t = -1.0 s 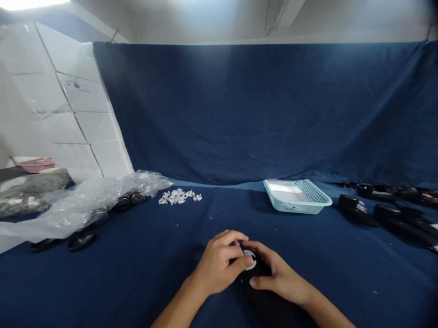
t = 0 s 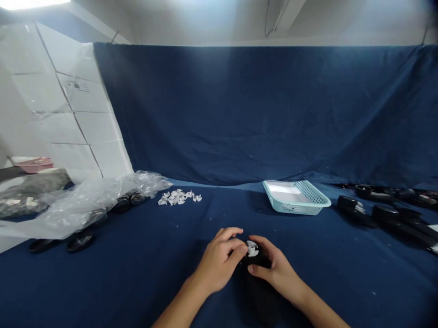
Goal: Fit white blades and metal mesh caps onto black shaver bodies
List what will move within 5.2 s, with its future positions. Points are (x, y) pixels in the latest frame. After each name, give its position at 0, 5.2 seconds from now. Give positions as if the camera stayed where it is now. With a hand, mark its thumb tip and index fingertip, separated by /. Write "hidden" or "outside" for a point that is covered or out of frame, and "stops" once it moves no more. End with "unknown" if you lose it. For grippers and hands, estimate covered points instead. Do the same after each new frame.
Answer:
black shaver body: (259, 284) (254, 276)
right hand: (250, 269)/(249, 239) (256, 261)/(253, 234)

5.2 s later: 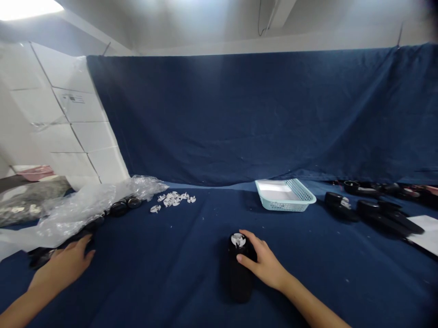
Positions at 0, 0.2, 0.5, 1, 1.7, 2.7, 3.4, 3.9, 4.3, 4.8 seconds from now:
metal mesh cap: hidden (88, 248) (129, 238) (227, 223) (220, 229) (222, 231) (217, 226) (210, 225) (209, 225) (216, 227)

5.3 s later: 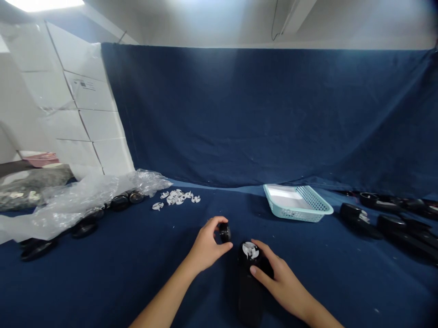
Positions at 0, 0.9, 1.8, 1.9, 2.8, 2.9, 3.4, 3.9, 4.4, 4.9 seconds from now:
metal mesh cap: (224, 233) (220, 234) (206, 229) (208, 237) (218, 238) (219, 240) (222, 244) (205, 231) (208, 235) (230, 235)
left hand: (230, 244)/(229, 223) (227, 235)/(224, 225) (210, 227)/(209, 225) (214, 241)/(214, 231) (225, 247)/(228, 232) (227, 249)/(231, 231) (229, 248)/(232, 240) (210, 229)/(213, 230) (213, 240)/(214, 227) (234, 229)/(237, 222)

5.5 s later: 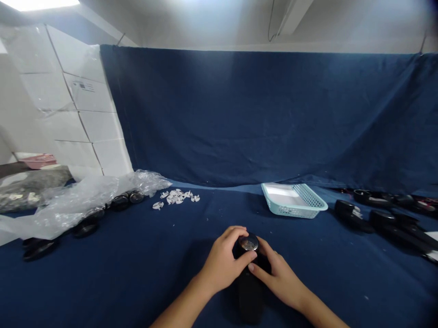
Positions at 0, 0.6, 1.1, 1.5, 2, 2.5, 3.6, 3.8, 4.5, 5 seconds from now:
black shaver body: (250, 284) (249, 285) (250, 283) (251, 283) (250, 278) (263, 262) (270, 260) (269, 262) (271, 265) (269, 265)
metal mesh cap: (248, 243) (249, 246) (249, 246) (249, 246) (246, 249) (244, 251) (251, 263) stops
left hand: (251, 254)/(251, 240) (251, 259)/(252, 244) (251, 259)/(252, 244) (251, 258)/(252, 246) (247, 245)/(252, 245) (253, 260)/(248, 251) (262, 282)/(263, 253) (256, 278)/(263, 252) (264, 284)/(264, 251) (256, 279)/(264, 246)
right hand: (252, 266)/(250, 237) (252, 265)/(250, 238) (253, 266)/(250, 237) (253, 263)/(254, 236) (247, 301)/(253, 245) (268, 277)/(264, 241) (278, 241)/(279, 234) (282, 237)/(276, 234) (282, 240)/(277, 239) (284, 240)/(278, 239)

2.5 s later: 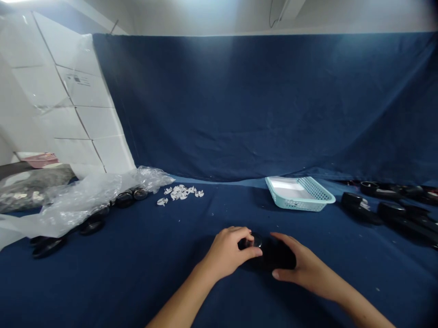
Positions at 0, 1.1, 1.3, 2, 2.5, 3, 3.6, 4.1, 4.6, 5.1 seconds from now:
black shaver body: (271, 255) (278, 253) (278, 255) (280, 258) (278, 258) (280, 258) (278, 256) stops
metal mesh cap: (253, 245) (260, 256) (258, 255) (259, 256) (259, 254) (262, 256) (258, 250) stops
left hand: (262, 254)/(256, 245) (272, 275)/(272, 246) (266, 271)/(272, 246) (275, 277)/(273, 245) (266, 273)/(273, 240) (268, 267)/(279, 247) (267, 267)/(268, 237) (268, 265)/(263, 235) (267, 264)/(264, 233) (266, 262)/(262, 234)
right hand: (277, 270)/(272, 234) (286, 234)/(286, 227) (290, 230)/(283, 227) (290, 233)/(285, 232) stops

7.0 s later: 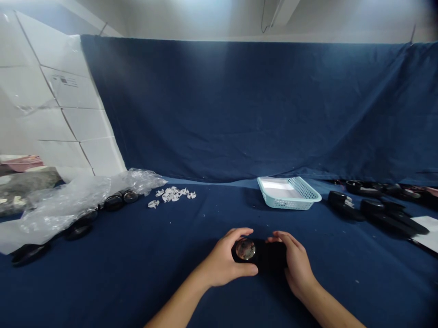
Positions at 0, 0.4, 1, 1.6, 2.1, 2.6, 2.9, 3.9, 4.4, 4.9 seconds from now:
metal mesh cap: (245, 249) (245, 249) (245, 250) (244, 249) (245, 250) (244, 249) (244, 245) (245, 250) (245, 249) (234, 246)
left hand: (255, 272)/(253, 232) (251, 268)/(252, 230) (257, 271)/(252, 229) (259, 266)/(250, 233) (255, 272)/(253, 234) (254, 272)/(251, 233) (254, 262)/(245, 230) (252, 270)/(251, 238) (251, 272)/(249, 231) (236, 263)/(242, 235)

